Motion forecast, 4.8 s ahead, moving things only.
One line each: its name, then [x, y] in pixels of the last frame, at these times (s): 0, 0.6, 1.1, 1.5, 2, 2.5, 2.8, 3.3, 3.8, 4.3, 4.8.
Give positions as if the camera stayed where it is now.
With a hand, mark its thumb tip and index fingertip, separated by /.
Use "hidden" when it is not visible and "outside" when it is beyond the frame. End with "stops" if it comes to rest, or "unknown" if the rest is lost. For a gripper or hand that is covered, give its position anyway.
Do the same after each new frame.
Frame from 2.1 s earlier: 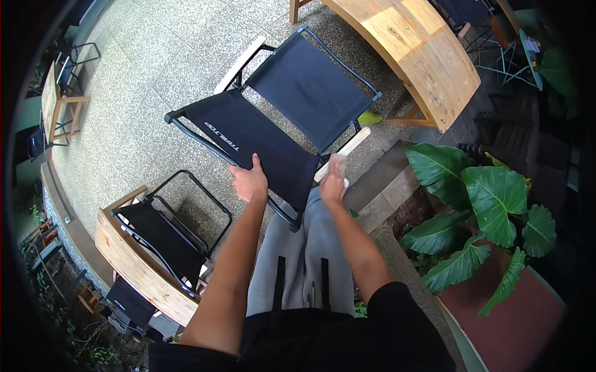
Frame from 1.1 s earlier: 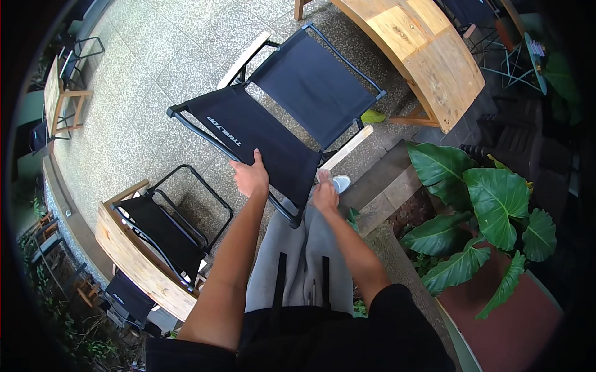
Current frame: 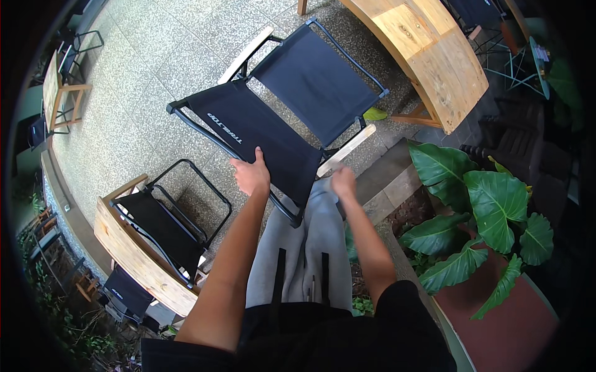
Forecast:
small gray cleaning cloth: [336, 168] [332, 172] [373, 130] [331, 171] [375, 131] [331, 181] [375, 128] [329, 175] [374, 134] [341, 174] [362, 144]
right hand: [337, 170]/[335, 167] [325, 182]/[333, 161] [365, 135]/[373, 125] [322, 180]/[330, 162] [366, 138]/[373, 124] [333, 185]/[334, 183] [371, 133]/[379, 117] [327, 182]/[328, 169] [364, 143]/[372, 125] [345, 179]/[344, 168] [351, 154]/[360, 134]

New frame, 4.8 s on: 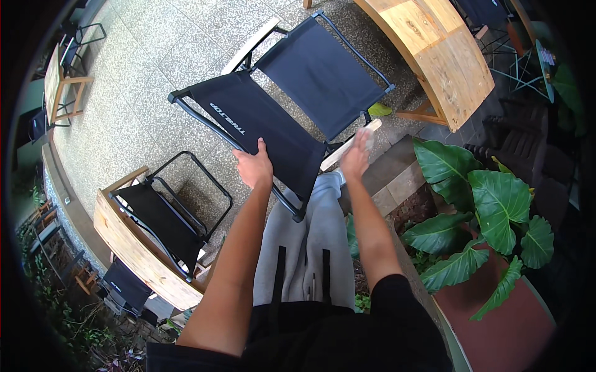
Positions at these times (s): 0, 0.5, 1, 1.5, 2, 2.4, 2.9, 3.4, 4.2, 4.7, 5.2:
small gray cleaning cloth: [364, 139] [340, 153] [354, 136] [350, 137] [334, 148] [369, 121] [334, 151] [386, 113] [321, 169] [336, 150] [338, 160]
left hand: [262, 140]/[240, 151] [260, 142]/[239, 154] [262, 141]/[241, 154] [265, 141]/[245, 154] [265, 140]/[246, 153] [264, 140]/[243, 154] [264, 140]/[243, 153] [263, 141]/[241, 153] [250, 141]/[229, 150] [250, 136]/[227, 146] [257, 138]/[232, 147]
right hand: [352, 149]/[362, 128] [344, 159]/[343, 149] [341, 148]/[343, 147] [350, 149]/[349, 146] [323, 162]/[323, 161] [364, 136]/[362, 132] [331, 164]/[329, 160] [377, 128]/[374, 121] [326, 165]/[325, 156] [345, 147]/[353, 138] [346, 155]/[348, 148]

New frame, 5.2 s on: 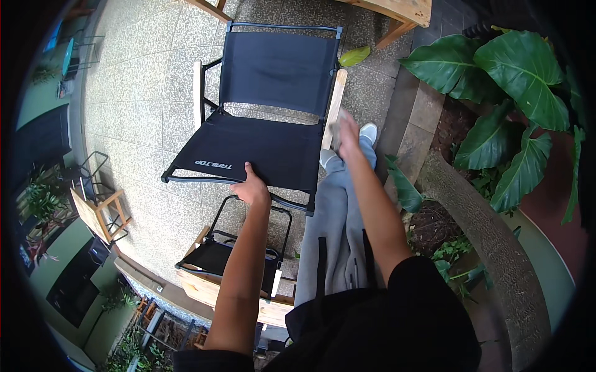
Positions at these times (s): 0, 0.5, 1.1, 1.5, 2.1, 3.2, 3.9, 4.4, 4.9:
small gray cleaning cloth: [338, 128] [335, 127] [349, 98] [345, 74] [332, 145] [331, 141] [329, 106] [336, 79] [351, 74]
right hand: [341, 119]/[341, 111] [338, 118]/[342, 110] [350, 86]/[346, 81] [341, 88]/[335, 70] [336, 166]/[324, 146] [331, 154]/[326, 135] [329, 126]/[329, 123] [344, 93]/[338, 90] [350, 77]/[349, 67]

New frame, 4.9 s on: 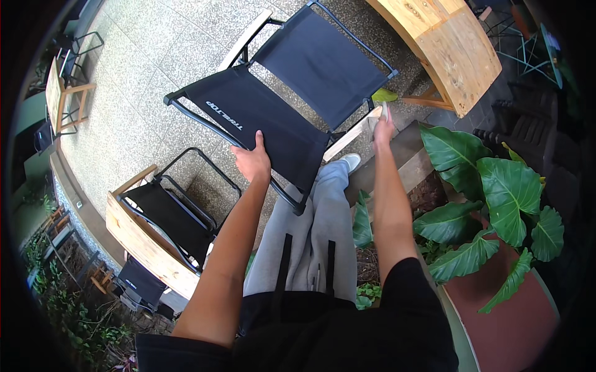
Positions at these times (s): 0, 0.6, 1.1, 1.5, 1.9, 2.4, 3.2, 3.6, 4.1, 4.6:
small gray cleaning cloth: [383, 114] [323, 174] [378, 129] [340, 158] [355, 141] [375, 110] [377, 102] [351, 132] [358, 127] [371, 102]
left hand: [260, 132]/[239, 145] [258, 133]/[239, 144] [263, 131]/[243, 143] [259, 133]/[240, 145] [257, 133]/[237, 146] [260, 134]/[240, 146] [261, 133]/[241, 147] [266, 134]/[247, 147] [271, 130]/[258, 145] [263, 139]/[254, 158]
right hand: [382, 116]/[384, 107] [328, 166]/[325, 165] [384, 120]/[378, 117] [344, 152]/[339, 153] [364, 135]/[358, 130] [357, 118]/[362, 115] [371, 118]/[370, 113] [342, 147]/[342, 144] [363, 139]/[354, 129] [370, 95]/[360, 93]

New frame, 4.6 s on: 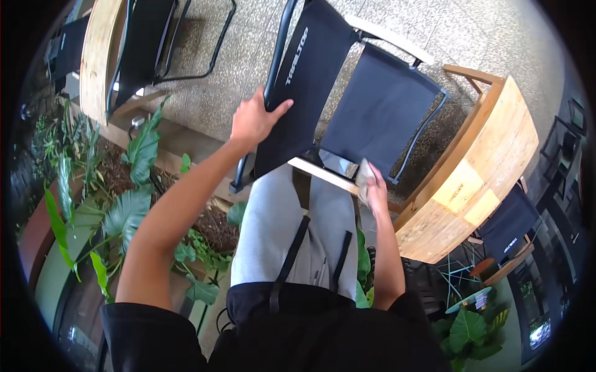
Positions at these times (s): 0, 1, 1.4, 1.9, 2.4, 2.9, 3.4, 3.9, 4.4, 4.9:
small gray cleaning cloth: [364, 178] [317, 161] [315, 161] [324, 156] [336, 167] [319, 159] [318, 161] [343, 168] [353, 172] [345, 170]
left hand: [290, 103]/[264, 96] [302, 105]/[284, 98] [300, 104]/[280, 99] [301, 104]/[281, 101] [289, 95]/[270, 83] [298, 174]/[305, 176] [304, 170]/[313, 170] stops
right hand: [370, 176]/[368, 164] [315, 163]/[306, 156] [313, 163]/[308, 156] [326, 162]/[318, 158] [337, 171]/[330, 166] [322, 169]/[312, 162] [319, 166]/[310, 159] [344, 171]/[336, 166] [360, 182]/[348, 176] [349, 180]/[337, 173]

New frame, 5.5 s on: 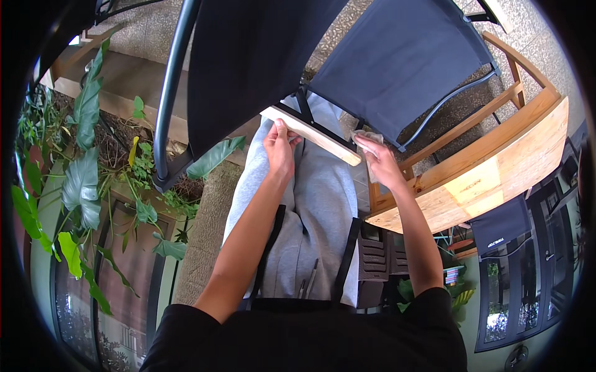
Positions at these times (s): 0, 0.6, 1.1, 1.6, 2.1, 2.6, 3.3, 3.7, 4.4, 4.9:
small gray cleaning cloth: [369, 144] [345, 126] [366, 137] [364, 143] [363, 131] [340, 125] [305, 107] [367, 147] [317, 98] [321, 104]
right hand: [364, 151]/[355, 137] [347, 142]/[329, 132] [369, 152]/[351, 138] [364, 155]/[350, 137] [364, 141]/[353, 123] [336, 140]/[321, 123] [310, 120]/[292, 109] [367, 158]/[354, 148] [320, 108]/[306, 97] [319, 114]/[309, 107]

